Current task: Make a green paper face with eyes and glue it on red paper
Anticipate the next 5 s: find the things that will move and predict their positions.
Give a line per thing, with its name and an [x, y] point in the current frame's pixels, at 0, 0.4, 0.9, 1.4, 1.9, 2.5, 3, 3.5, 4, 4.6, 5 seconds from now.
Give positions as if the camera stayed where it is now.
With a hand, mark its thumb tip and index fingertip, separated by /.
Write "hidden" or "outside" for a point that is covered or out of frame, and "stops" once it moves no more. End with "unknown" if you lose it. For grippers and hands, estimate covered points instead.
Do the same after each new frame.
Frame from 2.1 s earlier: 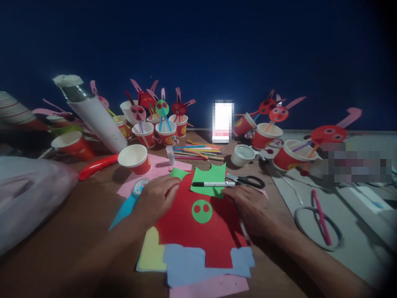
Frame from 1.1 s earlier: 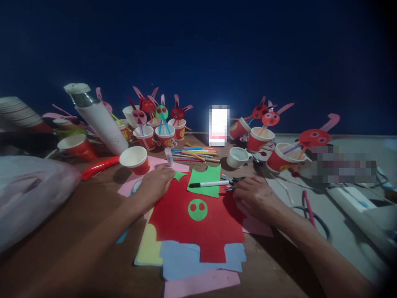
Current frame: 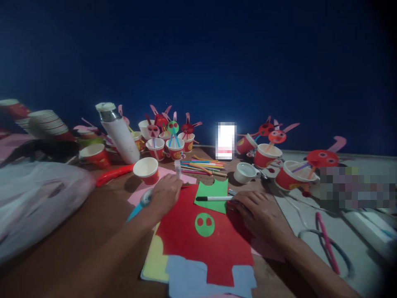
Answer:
blue paper strip: [135, 212] [135, 212] [135, 212] [135, 212] [134, 233] [171, 236] [208, 239] [197, 222] [189, 217] [171, 208] [167, 209]
right hand: [239, 204]/[233, 201] [229, 230]/[223, 226] [225, 242]/[217, 242] [225, 244]/[216, 243] [224, 244]/[216, 240] [224, 242]/[216, 239] [217, 252]/[215, 256] [205, 231]/[209, 242] [197, 230]/[206, 241] [240, 196]/[237, 199] [244, 198]/[242, 202]

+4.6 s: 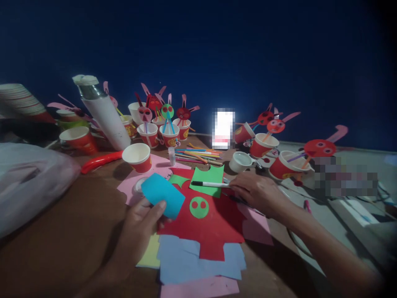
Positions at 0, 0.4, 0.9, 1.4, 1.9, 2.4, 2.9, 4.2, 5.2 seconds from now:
blue paper strip: [163, 195] [159, 197] [167, 190] [173, 189] [175, 189] [185, 179] [179, 179] hidden [206, 163]
black-handled scissors: [227, 181] [227, 181] [227, 181] [239, 189] [239, 186] [240, 181] [254, 189] [232, 190] [247, 170]
left hand: [168, 201]/[168, 206] [161, 201]/[162, 196] [167, 201]/[165, 200] [170, 197]/[167, 200] [174, 198]/[170, 194] [183, 186]/[181, 188] [177, 188]/[173, 194] outside/[239, 289] [190, 180]/[190, 180]
right hand: [234, 184]/[231, 187] [238, 186]/[236, 190] [230, 185]/[231, 186] [244, 183]/[243, 187] [250, 190]/[247, 183] [254, 187]/[245, 178] [269, 194]/[258, 186] [232, 196]/[229, 182] [240, 184]/[243, 172]

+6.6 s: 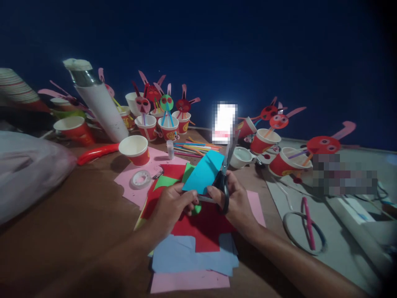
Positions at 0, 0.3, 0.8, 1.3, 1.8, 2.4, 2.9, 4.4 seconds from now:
blue paper strip: [203, 172] [182, 168] [165, 158] [177, 166] [181, 169] stops
black-handled scissors: [224, 172] [216, 181] [215, 199] [208, 200] stops
left hand: [197, 191]/[195, 199] [184, 179]/[182, 184] [167, 169]/[167, 174] [180, 177]/[180, 182] [182, 180]/[184, 185] stops
right hand: [206, 189]/[215, 177] [215, 197]/[211, 188] [217, 220]/[214, 208] [208, 222]/[201, 208] [208, 221]/[203, 209] [209, 221]/[200, 207] [208, 222]/[202, 207] [207, 217]/[204, 208]

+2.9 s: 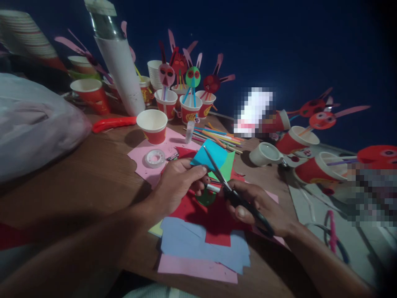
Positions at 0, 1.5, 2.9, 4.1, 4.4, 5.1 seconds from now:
blue paper strip: [210, 156] [210, 156] [193, 153] [197, 148] [195, 149] [191, 154]
black-handled scissors: [230, 193] [231, 193] [243, 183] [261, 187] [260, 188] [236, 193]
left hand: [208, 168]/[206, 175] [207, 168]/[205, 175] [195, 160]/[195, 163] [198, 162]/[203, 168] [201, 164]/[205, 172] [237, 207]/[241, 220]
right hand: [232, 217]/[221, 199] [229, 211]/[222, 200] [239, 202]/[234, 191] [276, 199]/[268, 191] [280, 199]/[262, 189] [251, 210]/[240, 191]

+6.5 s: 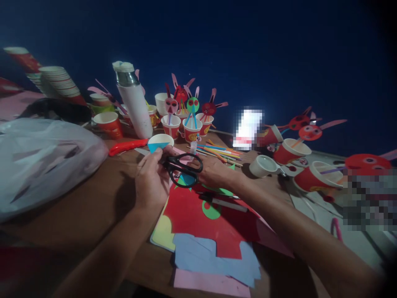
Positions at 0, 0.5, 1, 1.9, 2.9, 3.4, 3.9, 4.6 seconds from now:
blue paper strip: [185, 178] [201, 168] [267, 201] [270, 195] stops
black-handled scissors: [172, 163] [172, 163] [184, 172] [206, 187] [254, 167] [244, 177] [241, 183] [240, 184]
small blue paper piece: [158, 147] [158, 148] [171, 154] [199, 170] [211, 180] [222, 192] [231, 208] [229, 208]
left hand: [162, 149]/[170, 149] [162, 148]/[170, 150] [175, 154]/[180, 156] [202, 173]/[207, 174] [212, 184]/[219, 186] [227, 193]/[230, 199] [227, 200]/[226, 202] [229, 207]/[221, 206]

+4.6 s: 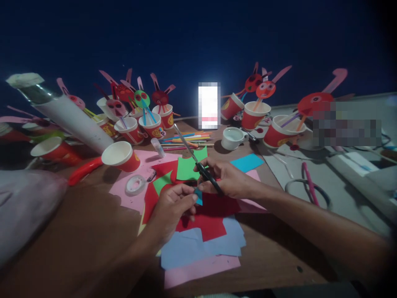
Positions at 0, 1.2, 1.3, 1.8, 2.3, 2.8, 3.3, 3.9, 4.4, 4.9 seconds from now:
black-handled scissors: [201, 168] [194, 181] [197, 176] [203, 171] [200, 172] [198, 189] [197, 195] [196, 195] [195, 194] [199, 193]
small blue paper piece: [198, 196] [165, 170] [168, 171] [188, 184] [186, 183] [165, 174] [168, 176] [172, 177] stops
left hand: [198, 195]/[193, 196] [169, 177]/[168, 181] [171, 178]/[171, 183] [192, 189]/[188, 197] [188, 187]/[185, 192] [169, 178]/[164, 178] [172, 182]/[167, 184] [176, 184]/[171, 185] [178, 183]/[178, 188] [178, 184]/[178, 188]
right hand: [200, 192]/[198, 173] [191, 203]/[194, 191] [190, 201]/[193, 184] [192, 197]/[196, 174] [189, 195]/[194, 177] [197, 206]/[200, 200] [195, 212]/[193, 203] [196, 212]/[197, 204] [196, 215]/[197, 204] [200, 215]/[202, 203]

